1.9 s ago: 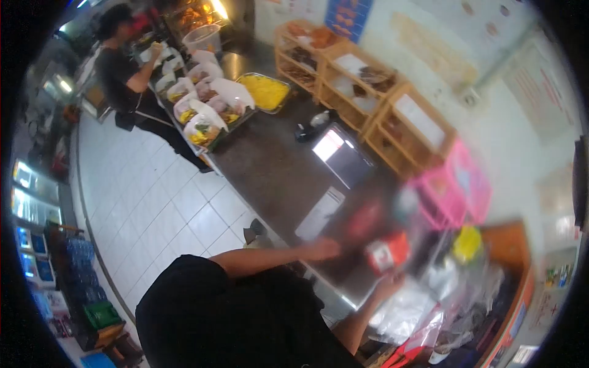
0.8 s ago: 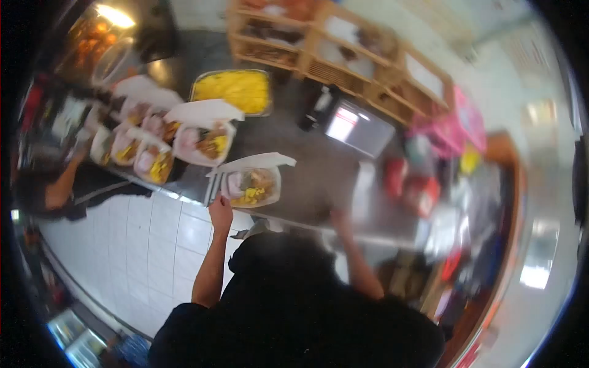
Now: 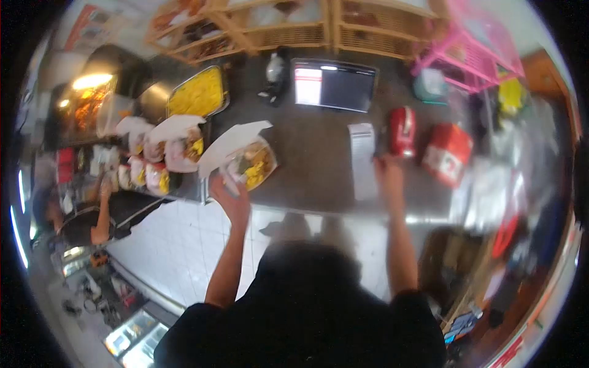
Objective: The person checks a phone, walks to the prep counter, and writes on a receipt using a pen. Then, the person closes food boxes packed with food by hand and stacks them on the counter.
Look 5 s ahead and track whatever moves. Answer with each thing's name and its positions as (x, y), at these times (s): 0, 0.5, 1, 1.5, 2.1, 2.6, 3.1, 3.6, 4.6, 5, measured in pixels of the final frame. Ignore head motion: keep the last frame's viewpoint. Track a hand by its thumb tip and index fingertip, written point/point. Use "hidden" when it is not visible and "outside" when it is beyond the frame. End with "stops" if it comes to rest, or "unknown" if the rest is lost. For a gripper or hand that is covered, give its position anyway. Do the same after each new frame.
red takeaway box with chicken, egg and greens: (248, 165) (262, 167) (273, 160) (277, 175) (277, 176) (275, 176) (281, 173) (287, 194) stops
black pen: (379, 160) (377, 145) stops
left hand: (236, 184)/(219, 176) (227, 189)/(224, 184) (239, 191)/(222, 182) (297, 234)/(298, 230) (252, 185)/(252, 181) (260, 210)/(231, 202) (267, 182)/(260, 178) (264, 202)/(257, 189) (263, 190)/(260, 186) (274, 193)/(268, 172)
right hand: (376, 164)/(379, 164) (360, 209)/(362, 207) (371, 183)/(372, 180) (323, 192)/(323, 190) (305, 170)/(313, 166) (326, 210)/(332, 203) (301, 177)/(311, 173) (312, 199)/(324, 183) (315, 193)/(320, 193) (303, 200)/(304, 175)

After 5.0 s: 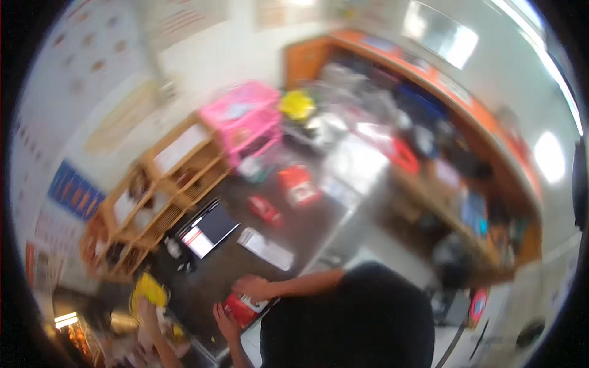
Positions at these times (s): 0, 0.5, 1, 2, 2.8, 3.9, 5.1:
red takeaway box with chicken, egg and greens: (245, 306) (249, 307) (247, 306) (235, 292) (239, 285) (252, 293) (243, 273)
left hand: (238, 313)/(224, 306) (258, 318)/(230, 303) (259, 315)/(229, 300) (253, 293)/(221, 299) (257, 293)/(226, 285) (260, 306)/(233, 295) (255, 282)/(233, 278)
right hand: (255, 299)/(241, 288) (258, 306)/(240, 291) (253, 306)/(241, 291) (244, 288)/(248, 283) (242, 284)/(237, 271) (236, 290)/(234, 287) (255, 278)/(258, 274)

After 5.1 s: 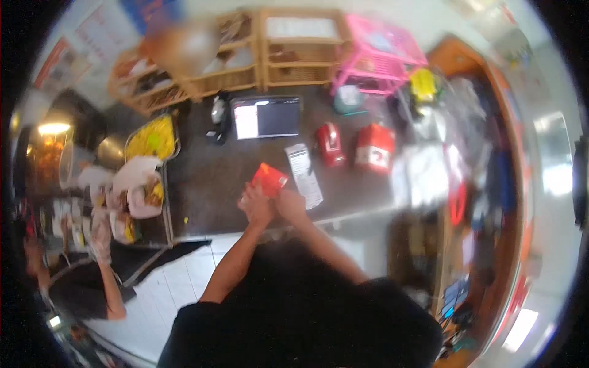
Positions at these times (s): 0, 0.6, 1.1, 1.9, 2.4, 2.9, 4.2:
red takeaway box with chicken, egg and greens: (268, 183) (366, 156) (379, 148) stops
red takeaway box with chicken, egg and rice: (146, 196) (146, 196) (142, 194) (232, 180) (242, 184) (238, 184) (241, 177)
left hand: (273, 200)/(255, 180) (333, 197)/(329, 175) (170, 203)/(166, 202) (224, 190)/(217, 186) (216, 195)/(217, 191) (214, 195)/(212, 185) (215, 167)/(206, 156)
right hand: (277, 196)/(282, 195) (372, 179)/(380, 169) (400, 158)/(406, 149) (259, 159)/(261, 157) (265, 171)/(266, 171) (267, 190)/(270, 183) (324, 189)/(326, 188)

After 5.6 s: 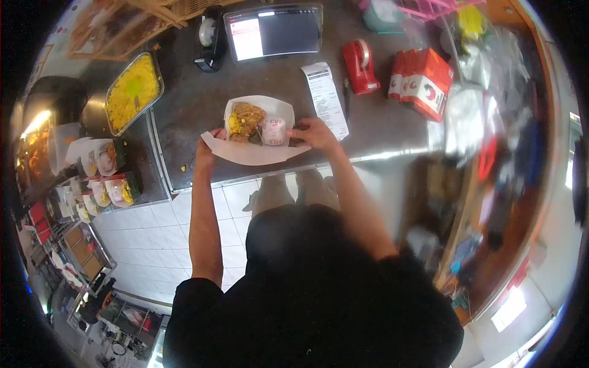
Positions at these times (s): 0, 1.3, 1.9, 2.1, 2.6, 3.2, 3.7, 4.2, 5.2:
red takeaway box with chicken, egg and rice: (259, 124) (273, 136) (273, 127) (279, 119) (283, 123) (277, 122) (266, 114) (274, 116) (329, 128)
left hand: (224, 131)/(225, 134) (236, 151)/(224, 141) (218, 155)/(222, 142) (238, 153)/(226, 136) (264, 154)/(263, 132) (259, 149)/(254, 128) (287, 138)/(251, 107) (290, 139)/(262, 110) (346, 155)/(326, 116)
right hand: (290, 132)/(294, 128) (298, 144)/(307, 124) (302, 128)/(308, 137) (313, 120)/(318, 125) (293, 129)/(290, 113) (279, 118)/(282, 102) (303, 115)/(308, 104) (375, 82)/(369, 83) (348, 147)/(346, 138)

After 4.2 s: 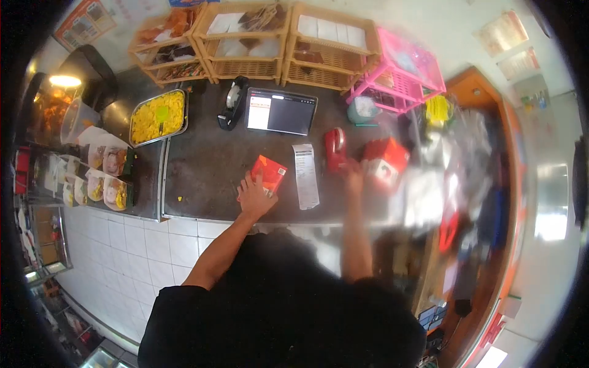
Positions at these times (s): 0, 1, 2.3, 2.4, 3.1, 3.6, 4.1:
red takeaway box with chicken, egg and rice: (265, 178) (305, 195) (360, 196) stops
left hand: (274, 196)/(258, 169) (313, 213)/(304, 181) (106, 260)/(105, 257) (93, 256)/(92, 253) (65, 191)/(66, 194) (99, 208)/(105, 206) (107, 199)/(110, 202)
right hand: (345, 163)/(340, 164) (317, 209)/(316, 203) (122, 243)/(124, 241) (109, 242)/(113, 240) (111, 244)/(114, 245) (122, 202)/(129, 201) (133, 191)/(140, 192)

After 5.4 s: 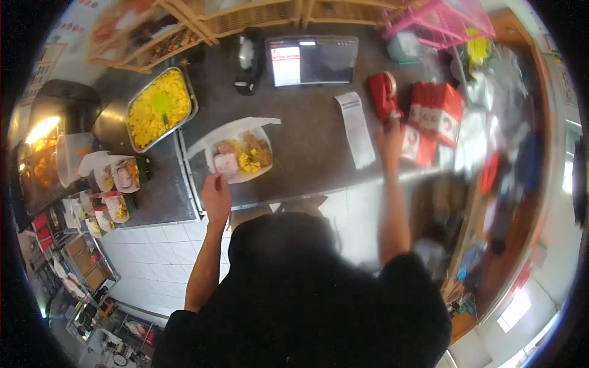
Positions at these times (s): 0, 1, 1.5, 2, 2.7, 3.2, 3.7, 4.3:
red takeaway box with chicken, egg and rice: (239, 155) (241, 155) (241, 155) (241, 155) (241, 160) (263, 158) (272, 160) (268, 176)
black pen: (383, 127) (373, 142) (367, 144) (375, 141) hidden hidden hidden hidden
left hand: (228, 177)/(226, 176) (347, 153)/(341, 124) (347, 153)/(346, 124) (348, 154)/(344, 125) (199, 169)/(198, 154) (264, 218)/(258, 189) (258, 166)/(236, 144) (235, 206)/(231, 202)
right hand: (381, 128)/(388, 125) (365, 135)/(368, 137) (357, 140)/(362, 140) (366, 138)/(370, 139) (324, 188)/(325, 181) (289, 215)/(288, 206) (292, 184)/(299, 185) (300, 218)/(301, 212)

